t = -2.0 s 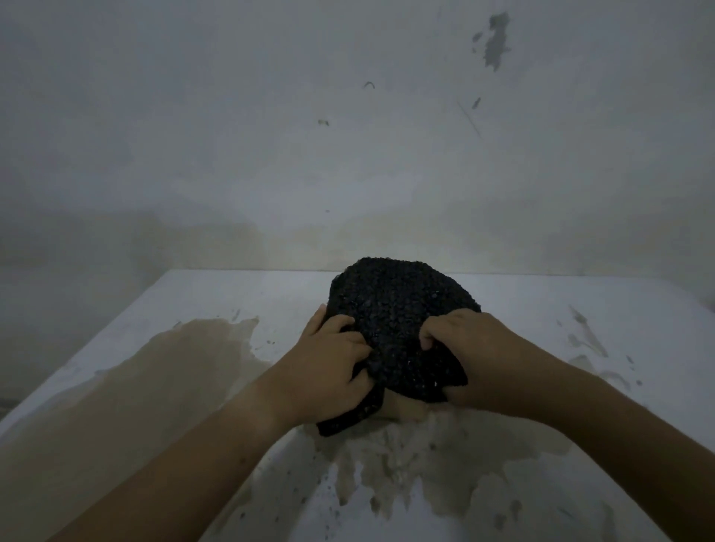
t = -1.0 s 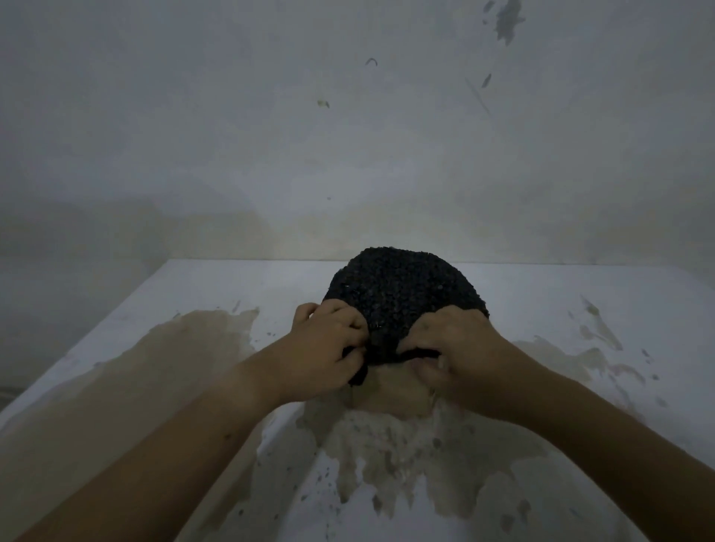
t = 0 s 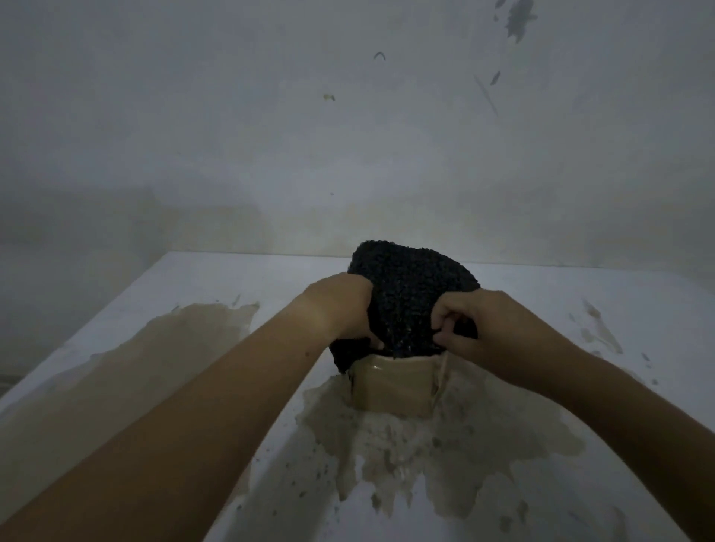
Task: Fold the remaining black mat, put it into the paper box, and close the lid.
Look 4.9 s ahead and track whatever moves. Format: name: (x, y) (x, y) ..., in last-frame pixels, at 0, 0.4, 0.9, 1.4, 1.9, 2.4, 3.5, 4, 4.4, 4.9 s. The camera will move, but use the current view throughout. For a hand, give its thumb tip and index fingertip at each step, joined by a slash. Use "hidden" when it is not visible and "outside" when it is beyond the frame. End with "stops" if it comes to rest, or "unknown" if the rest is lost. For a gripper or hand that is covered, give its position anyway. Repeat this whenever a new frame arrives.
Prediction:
black bubble-wrap mat: (404, 300) (401, 301) (399, 300) (396, 302) (395, 302) (397, 303) (391, 306) (391, 303) (393, 301) (391, 307)
left hand: (385, 344)/(362, 313) (383, 341)/(353, 320) (385, 342)/(347, 303) (389, 339)/(358, 299) (387, 344)/(355, 301) (389, 342)/(352, 300) (386, 346)/(356, 300) (385, 343)/(361, 291) (387, 345)/(364, 293) (387, 343)/(367, 297)
right hand: (437, 335)/(437, 336) (439, 368)/(403, 319) (451, 343)/(449, 329) (453, 351)/(433, 329) (464, 355)/(458, 317) (475, 365)/(456, 339) (459, 325)/(424, 299) (447, 332)/(416, 303) (477, 324)/(429, 303) (463, 331)/(424, 315)

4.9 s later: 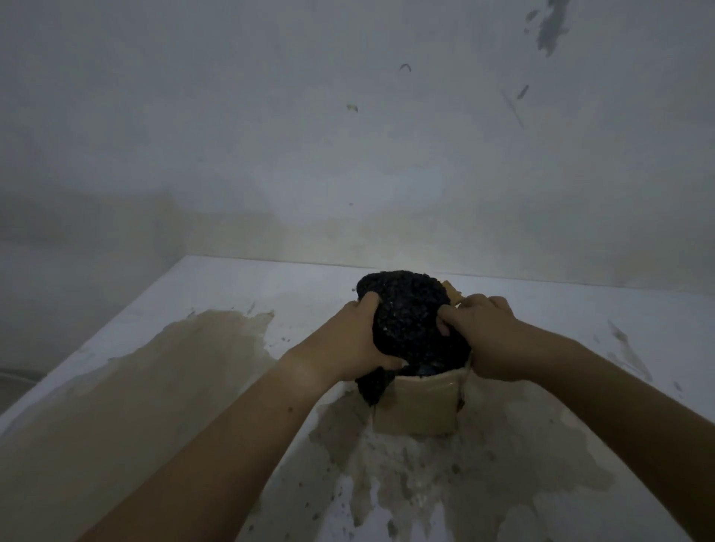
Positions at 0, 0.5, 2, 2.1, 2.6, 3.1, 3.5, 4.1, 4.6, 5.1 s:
left hand: (407, 362)/(387, 312) (407, 364)/(389, 307) (381, 369)/(383, 337) (374, 380)/(387, 359) (370, 354)/(382, 347) (391, 356)/(398, 344) (385, 359)/(379, 349) (393, 362)/(390, 351) (376, 342)/(386, 330) (387, 354)/(374, 303)
right hand: (486, 351)/(445, 333) (442, 331)/(425, 296) (458, 391)/(456, 372) (463, 406)/(453, 390) (443, 406)/(432, 378) (443, 399)/(434, 394) (432, 413)/(417, 363) (429, 402)/(413, 389) (425, 380)/(395, 377) (435, 373)/(421, 356)

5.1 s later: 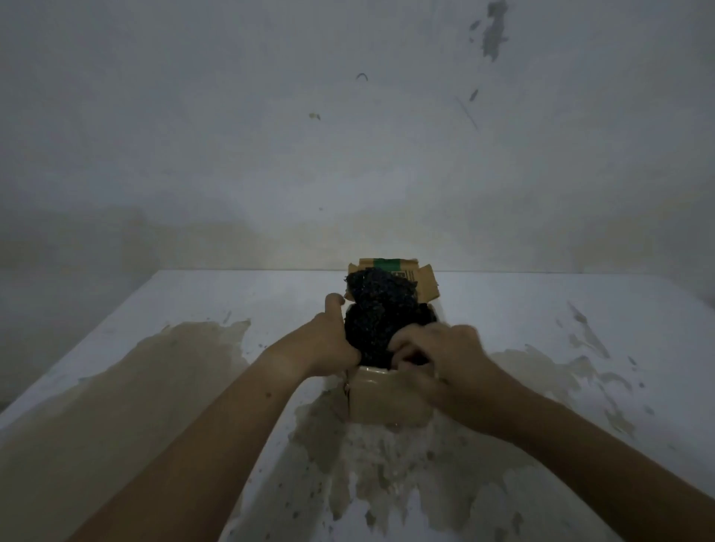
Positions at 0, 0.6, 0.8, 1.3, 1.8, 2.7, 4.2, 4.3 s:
black bubble-wrap mat: (384, 316) (387, 321) (386, 328) (381, 325) (384, 333) stops
left hand: (358, 351)/(345, 304) (360, 356)/(366, 291) (364, 358)/(368, 325) (366, 355)/(374, 286) (365, 360)/(368, 326) (373, 323)/(376, 313) (358, 320)/(358, 329) (362, 322)/(358, 330)
right hand: (401, 365)/(387, 350) (412, 332)/(392, 280) (415, 339)/(386, 300) (413, 354)/(387, 302) (409, 356)/(377, 303) (415, 350)/(398, 309) (418, 324)/(421, 329) (415, 325)/(423, 335)

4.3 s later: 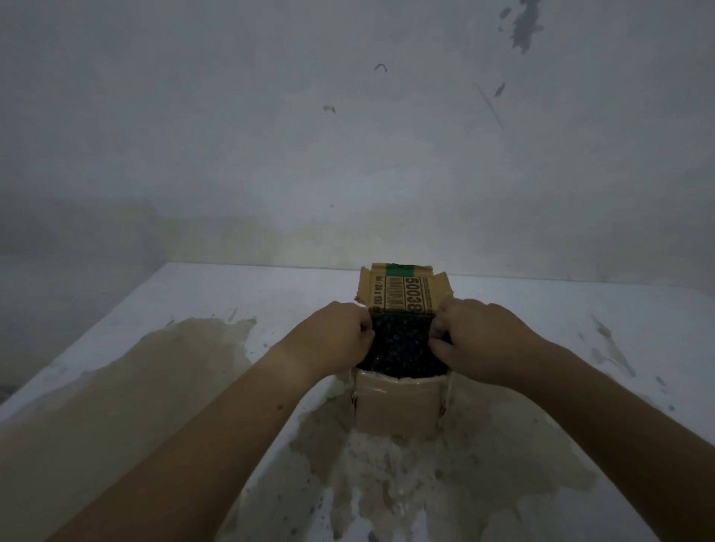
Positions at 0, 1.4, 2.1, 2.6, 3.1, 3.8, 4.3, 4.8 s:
black bubble-wrap mat: (401, 348) (406, 365) (406, 365) (406, 365) (406, 365) hidden hidden hidden
small brown cardboard box: (400, 391) (402, 380) (404, 383) (405, 383) (401, 380) (395, 381) (398, 380) (399, 376)
left hand: (372, 328)/(367, 336) (350, 318)/(363, 304) (355, 344)/(368, 323) (359, 345)/(366, 334) (363, 361)/(365, 361) (373, 367)/(368, 353) (382, 368)/(375, 354) (373, 388)/(373, 354)
right hand: (428, 334)/(436, 345) (450, 313)/(448, 299) (457, 358)/(444, 340) (439, 362)/(448, 354) (438, 369)/(452, 379) (392, 346)/(398, 329) (410, 370)/(409, 350) (406, 404)/(398, 397)

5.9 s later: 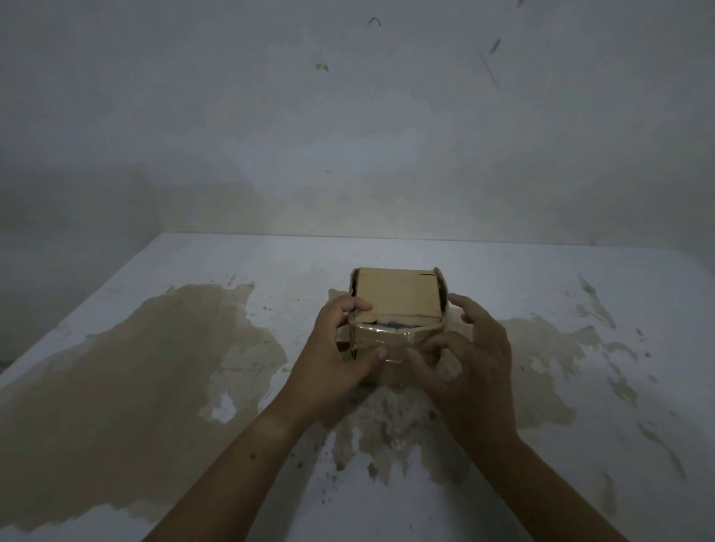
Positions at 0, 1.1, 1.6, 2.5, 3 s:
small brown cardboard box: (398, 326) (398, 329) (399, 327) (397, 323) (386, 286)
left hand: (385, 348)/(370, 305) (389, 353)/(370, 306) (399, 356)/(356, 283) (386, 343)/(377, 289) (376, 308)/(365, 271)
right hand: (409, 354)/(427, 355) (408, 354)/(448, 306) (400, 352)/(450, 275) (401, 348)/(435, 280) (390, 317)/(420, 255)

